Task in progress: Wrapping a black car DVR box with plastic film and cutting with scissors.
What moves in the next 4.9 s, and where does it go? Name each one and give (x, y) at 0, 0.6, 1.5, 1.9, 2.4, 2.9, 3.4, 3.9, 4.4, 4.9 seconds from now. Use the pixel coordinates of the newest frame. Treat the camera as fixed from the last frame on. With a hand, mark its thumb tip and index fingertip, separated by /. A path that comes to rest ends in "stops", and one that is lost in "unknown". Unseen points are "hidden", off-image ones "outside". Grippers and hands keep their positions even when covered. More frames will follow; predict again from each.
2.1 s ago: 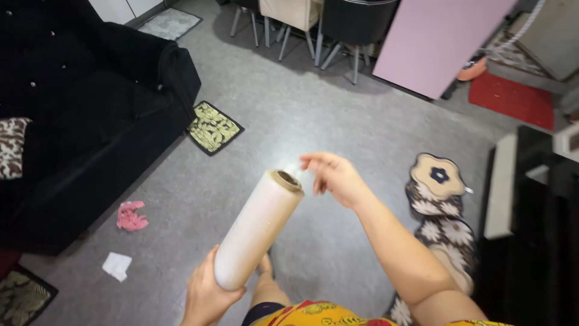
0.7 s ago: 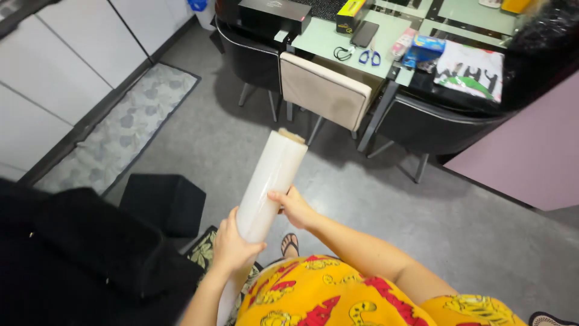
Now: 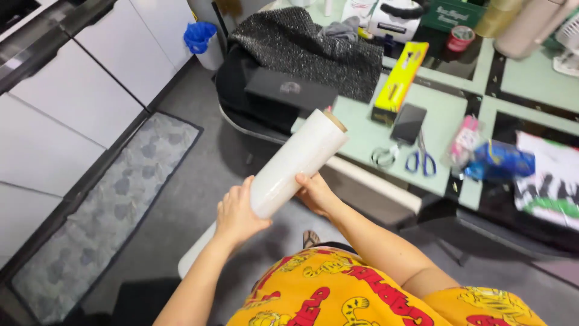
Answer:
roll of clear plastic film: (262, 195) (208, 100) (223, 51) (260, 43) (280, 48) (278, 41) (276, 55) (276, 62) (277, 60) (280, 56)
black speckled fabric: (303, 50) (295, 40) outside outside outside outside stops
gray cloth: (342, 30) (342, 30) (342, 30) (342, 30) (342, 30) (329, 27) (335, 31) stops
left hand: (268, 229)/(249, 180) (211, 119)/(199, 83) (224, 60)/(237, 41) (256, 53)/(274, 35) (276, 55)/(295, 41) (274, 53)/(291, 30) (243, 60)/(255, 41) (262, 60)/(263, 54) (264, 49)/(263, 49) (263, 36)/(265, 34)
right hand: (301, 177)/(291, 163) (316, 56)/(328, 43) outside unknown

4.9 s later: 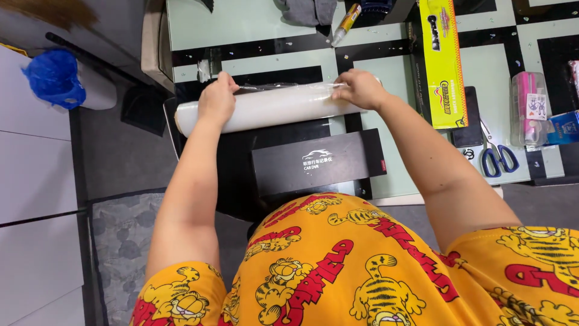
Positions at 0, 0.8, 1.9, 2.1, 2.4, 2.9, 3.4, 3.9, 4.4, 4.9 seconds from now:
roll of clear plastic film: (273, 106) (290, 89) (293, 81) (297, 83) (295, 81) (293, 84) (294, 81) (287, 65) (290, 72) (295, 93)
left hand: (229, 90)/(230, 85) (248, 77)/(238, 65) (245, 80)/(243, 74) (245, 74)/(242, 71) (242, 76)/(237, 77) (241, 92)/(232, 86) (230, 119)/(215, 105) (221, 96)/(207, 90) (247, 148)/(245, 150) (247, 157)/(249, 149)
right hand: (340, 89)/(342, 81) (363, 56)/(370, 45) (364, 46)/(364, 36) (372, 55)/(371, 46) (384, 60)/(385, 52) (381, 52)/(381, 43) (383, 62)/(384, 55) (383, 52)/(387, 47) (375, 126)/(373, 117) (336, 195)/(325, 146)

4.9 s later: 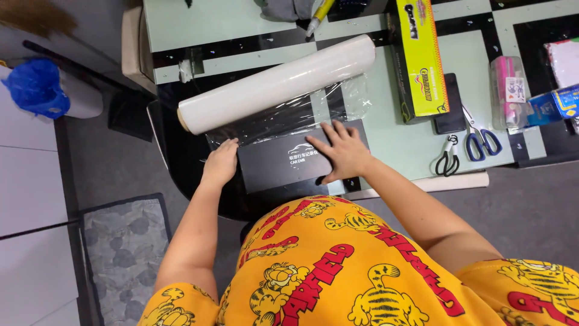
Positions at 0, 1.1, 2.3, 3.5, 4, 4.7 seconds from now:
roll of clear plastic film: (277, 84) (290, 98) (213, 117) (202, 115) (207, 111) (216, 119)
black car DVR box: (304, 157) (369, 162) stops
left hand: (234, 153)/(236, 145) (265, 135)/(267, 89) (236, 140)/(206, 138) (199, 145)/(193, 136) (238, 151)/(185, 136) (225, 161)/(195, 138)
right hand: (324, 184)/(310, 136) (347, 117)/(356, 121) (277, 89)/(280, 94) (306, 84)/(308, 95) (306, 85)/(300, 94) (309, 79)/(317, 93)

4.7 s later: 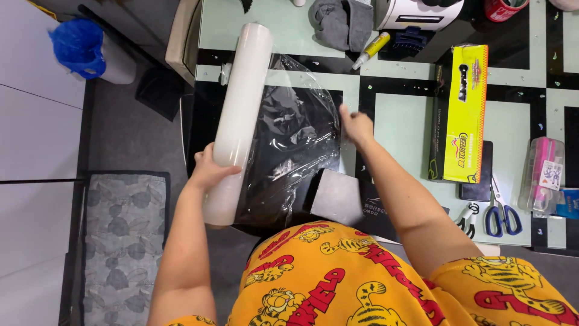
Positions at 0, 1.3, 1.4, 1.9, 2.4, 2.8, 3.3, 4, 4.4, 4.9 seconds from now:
roll of clear plastic film: (238, 125) (233, 122) (233, 122) (248, 124) (265, 122) (247, 123) (229, 120) (228, 120) (225, 115) (213, 112)
left hand: (237, 170)/(214, 141) (273, 208)/(271, 213) (271, 213)/(272, 215) (282, 225)/(275, 223) (277, 163)/(256, 143) (254, 164)/(221, 130) (211, 152)/(201, 138) (220, 150)/(202, 128) (225, 159)/(203, 129) (188, 146)/(186, 131)
right hand: (339, 109)/(342, 123) (327, 56)/(323, 58) (330, 58)/(328, 60) (346, 63)/(345, 62) (310, 139)/(321, 108) (305, 179)/(321, 127) (306, 183)/(308, 130) (278, 210)/(274, 204) (298, 214)/(297, 212) (300, 217)/(300, 217)

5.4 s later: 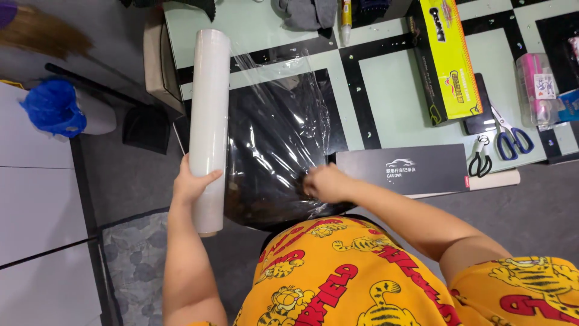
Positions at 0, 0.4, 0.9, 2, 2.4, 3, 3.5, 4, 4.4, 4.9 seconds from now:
roll of clear plastic film: (210, 131) (212, 133) (223, 128) stops
black smartphone: (481, 107) (481, 107) (481, 107) (481, 107) (481, 107) (481, 107) (483, 94) (456, 65) (332, 86) (334, 86)
coiled black cable: (479, 157) (479, 157) (479, 157) (479, 157) (479, 157) (479, 157) (494, 155) (459, 129) (337, 140) (337, 130)
left hand: (218, 170)/(189, 151) (223, 170)/(192, 153) (241, 164)/(213, 154) (324, 179)/(321, 156) (321, 166)/(322, 162) (328, 169)/(328, 162) (349, 175)/(348, 168) (348, 181)/(350, 158) (355, 191)/(350, 158) (357, 196)/(350, 166)
right hand: (307, 186)/(307, 182) (316, 84)/(326, 86) (338, 55)/(344, 56) (336, 149)/(332, 137) (485, 104)/(503, 93) (488, 126)/(510, 106) (478, 114)/(507, 98) (461, 104)/(443, 92) (330, 116)/(354, 84) (332, 118)/(351, 84)

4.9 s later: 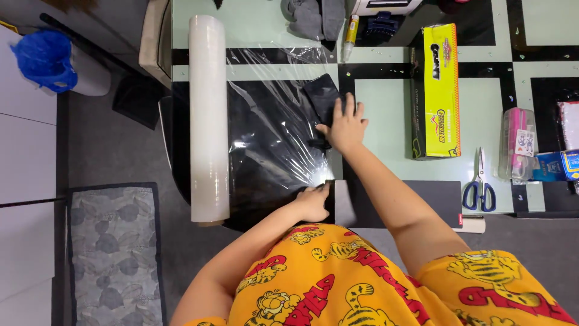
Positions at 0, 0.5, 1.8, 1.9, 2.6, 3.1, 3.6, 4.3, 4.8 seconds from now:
roll of clear plastic film: (209, 120) (210, 116) (171, 116) (172, 121) (163, 118) (166, 125) (166, 125) (166, 125) (176, 128)
black car DVR box: (397, 204) (397, 204) (397, 204) (397, 204) (397, 204) (399, 208) (404, 221) (272, 113) (259, 106)
black smartphone: (325, 100) (338, 101) stops
left hand: (325, 214)/(326, 182) (244, 128)/(222, 99) (183, 129)/(157, 110) (180, 131)/(161, 115) (164, 125)/(138, 117) (270, 182)/(271, 157) (294, 201)/(299, 193) (271, 200)/(277, 189) (190, 142)/(143, 123)
right hand: (317, 131)/(342, 101) (300, 125)/(312, 102) (300, 125)/(313, 102) (300, 125)/(312, 102) (391, 239)/(382, 182) (453, 212)/(451, 216) (462, 248)/(450, 236) (335, 120)/(326, 120) (317, 103)/(311, 106)

